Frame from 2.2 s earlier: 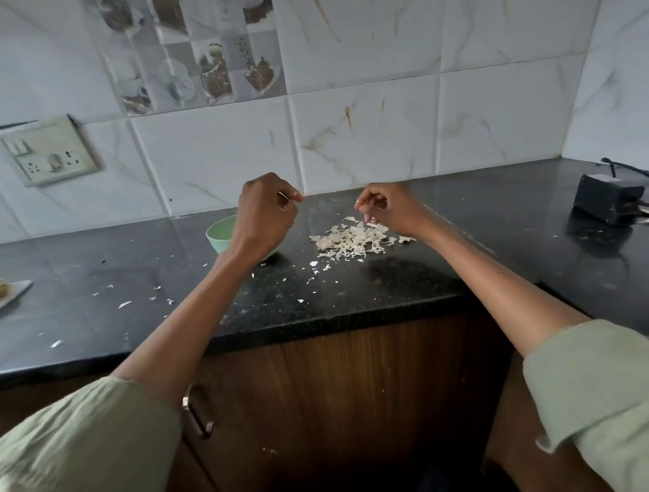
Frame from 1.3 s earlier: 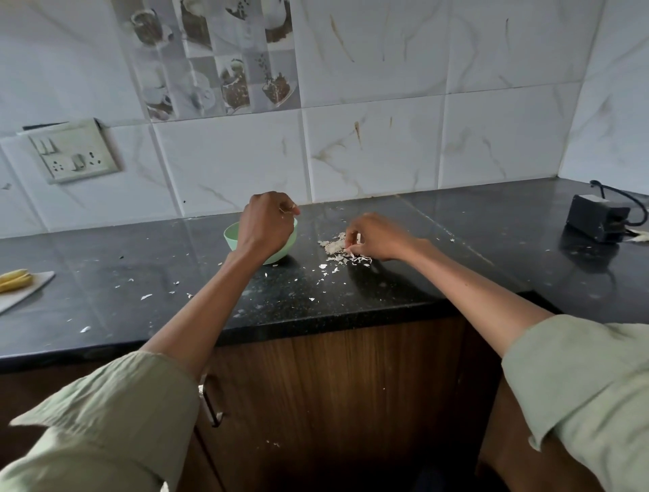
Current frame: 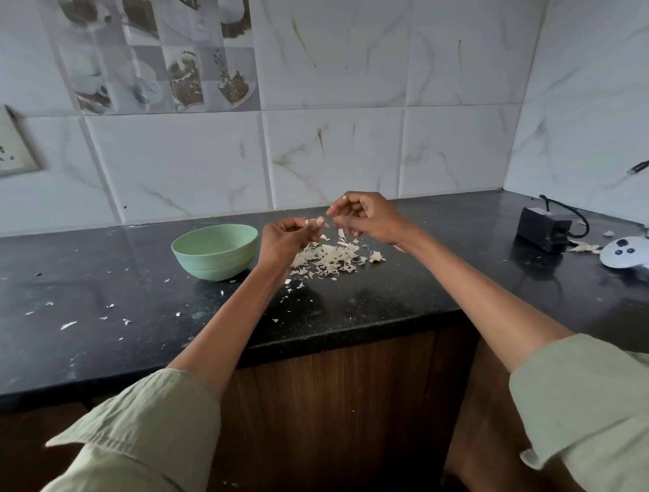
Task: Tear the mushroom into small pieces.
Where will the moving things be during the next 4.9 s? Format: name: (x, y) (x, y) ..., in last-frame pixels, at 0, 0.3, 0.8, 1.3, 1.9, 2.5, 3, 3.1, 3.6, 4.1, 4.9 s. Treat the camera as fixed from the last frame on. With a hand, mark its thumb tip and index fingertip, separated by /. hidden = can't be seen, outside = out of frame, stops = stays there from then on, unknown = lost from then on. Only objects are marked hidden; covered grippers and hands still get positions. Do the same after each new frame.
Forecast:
small mushroom piece: (322, 222) (321, 229) (320, 236) (318, 234) (307, 224) (307, 224) (298, 228) (300, 227) (307, 228) (310, 229) (314, 229)
left hand: (320, 224)/(316, 233) (314, 229)/(318, 236) (314, 242)/(324, 233) (309, 239)/(318, 234) (304, 228)/(306, 231) (303, 218)/(313, 236) (298, 231)/(305, 236) (299, 232)/(307, 236) stops
right hand: (337, 221)/(333, 216) (328, 233)/(328, 225) (365, 235)/(368, 235) (360, 229)/(359, 232) (313, 225)/(317, 232) (307, 220)/(312, 225) (309, 231)/(307, 226) (308, 232)/(309, 226) (319, 223)/(319, 229) (325, 234)/(325, 233) (329, 234)/(322, 230)

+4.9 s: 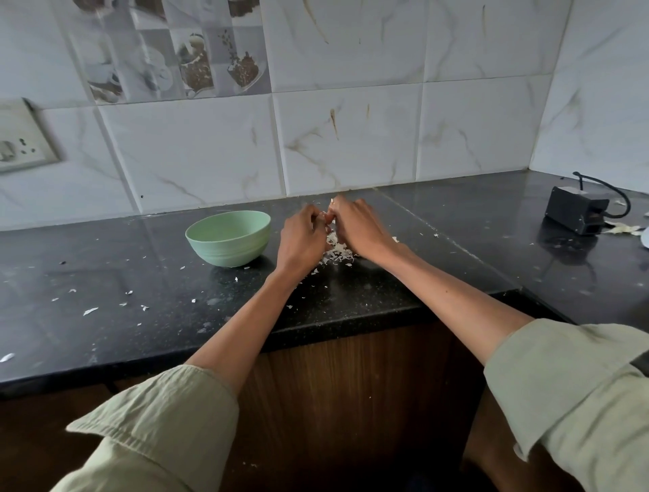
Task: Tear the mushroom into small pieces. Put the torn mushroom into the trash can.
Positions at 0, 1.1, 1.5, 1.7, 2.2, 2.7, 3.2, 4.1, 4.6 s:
small mushroom piece: (328, 214) (262, 194) (267, 188) hidden hidden hidden hidden hidden hidden
left hand: (317, 216)/(324, 223) (235, 202)/(243, 214) (249, 220)/(258, 232) (301, 235)/(289, 254) (331, 249)/(327, 239) (302, 227)/(308, 231) (296, 234)/(306, 228) (303, 229)/(311, 230) (311, 212)/(326, 230)
right hand: (344, 218)/(336, 214) (279, 180)/(255, 188) (264, 167)/(249, 184) (314, 198)/(316, 197) (350, 221)/(349, 220) (351, 211)/(343, 219) (349, 215)/(332, 221) (328, 229)/(324, 231) (344, 224)/(336, 231)

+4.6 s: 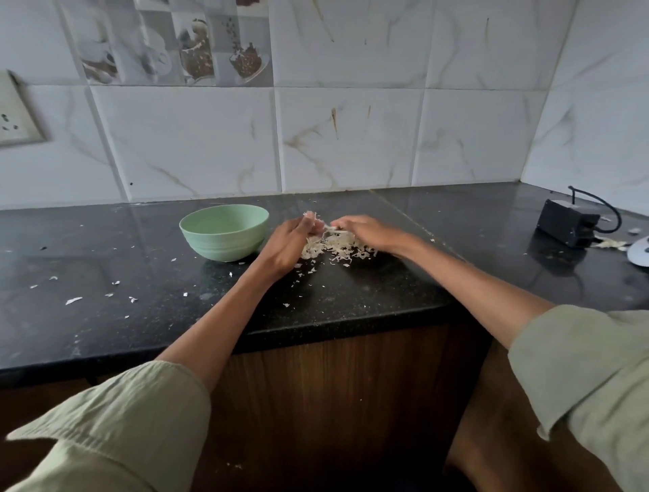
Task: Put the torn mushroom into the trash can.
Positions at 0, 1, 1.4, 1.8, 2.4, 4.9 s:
pile of shredded mushroom: (336, 246) (324, 250) (320, 245) (316, 241) (278, 237) outside
left hand: (311, 210)/(324, 229) (293, 203)/(312, 229) (308, 205)/(329, 222) (287, 222)/(314, 223) (234, 225)/(265, 206) unknown
right hand: (343, 224)/(334, 231) (335, 218)/(326, 238) (326, 221)/(315, 240) (319, 235)/(311, 234) (292, 224)/(270, 212) unknown

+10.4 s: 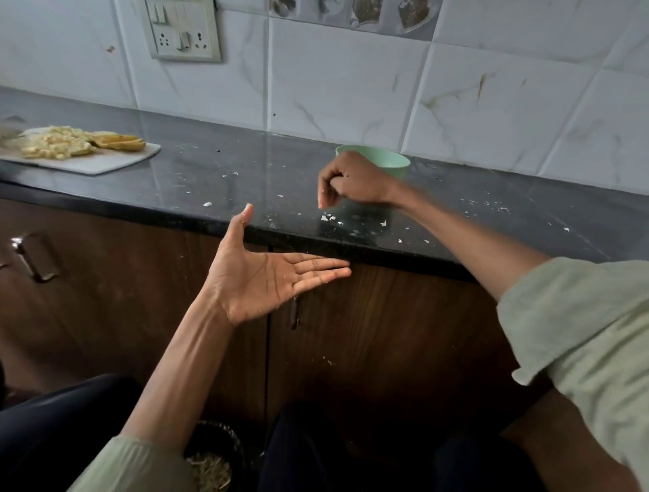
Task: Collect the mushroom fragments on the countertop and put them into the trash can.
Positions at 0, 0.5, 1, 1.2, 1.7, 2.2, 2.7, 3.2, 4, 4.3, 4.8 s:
handful of mushroom crumbs: (454, 217) (454, 217) (454, 217) (454, 217) (454, 217) (403, 290) (405, 289) (403, 286) (405, 287) (406, 288) (429, 289)
left hand: (263, 198)/(330, 262) (295, 205)/(364, 264) (322, 195)/(393, 272) (339, 198)/(411, 270) unknown
right hand: (342, 190)/(322, 205) (349, 201)/(314, 210) (382, 207)/(345, 214) (380, 221)/(344, 229) (441, 199)/(411, 202) (432, 236)/(392, 242) (480, 210)/(449, 210) (457, 215)/(418, 215) (476, 210)/(444, 206) (477, 221)/(442, 221) (500, 206)/(478, 202)

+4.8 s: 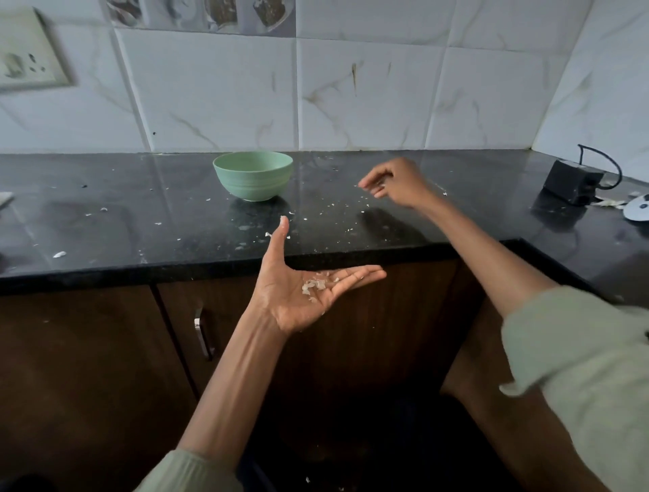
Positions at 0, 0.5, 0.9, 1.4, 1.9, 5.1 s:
handful of mushroom crumbs: (314, 287) (323, 277) (316, 285) (316, 284) (239, 343) hidden
left hand: (294, 203)/(362, 270) (300, 206)/(361, 271) (296, 209)/(361, 257) (296, 213)/(360, 257) (236, 263)/(279, 281) unknown
right hand: (383, 187)/(363, 187) (397, 187)/(377, 191) (362, 227)/(324, 241) (363, 227)/(327, 239) (258, 299)/(233, 307) (144, 488)/(133, 479)

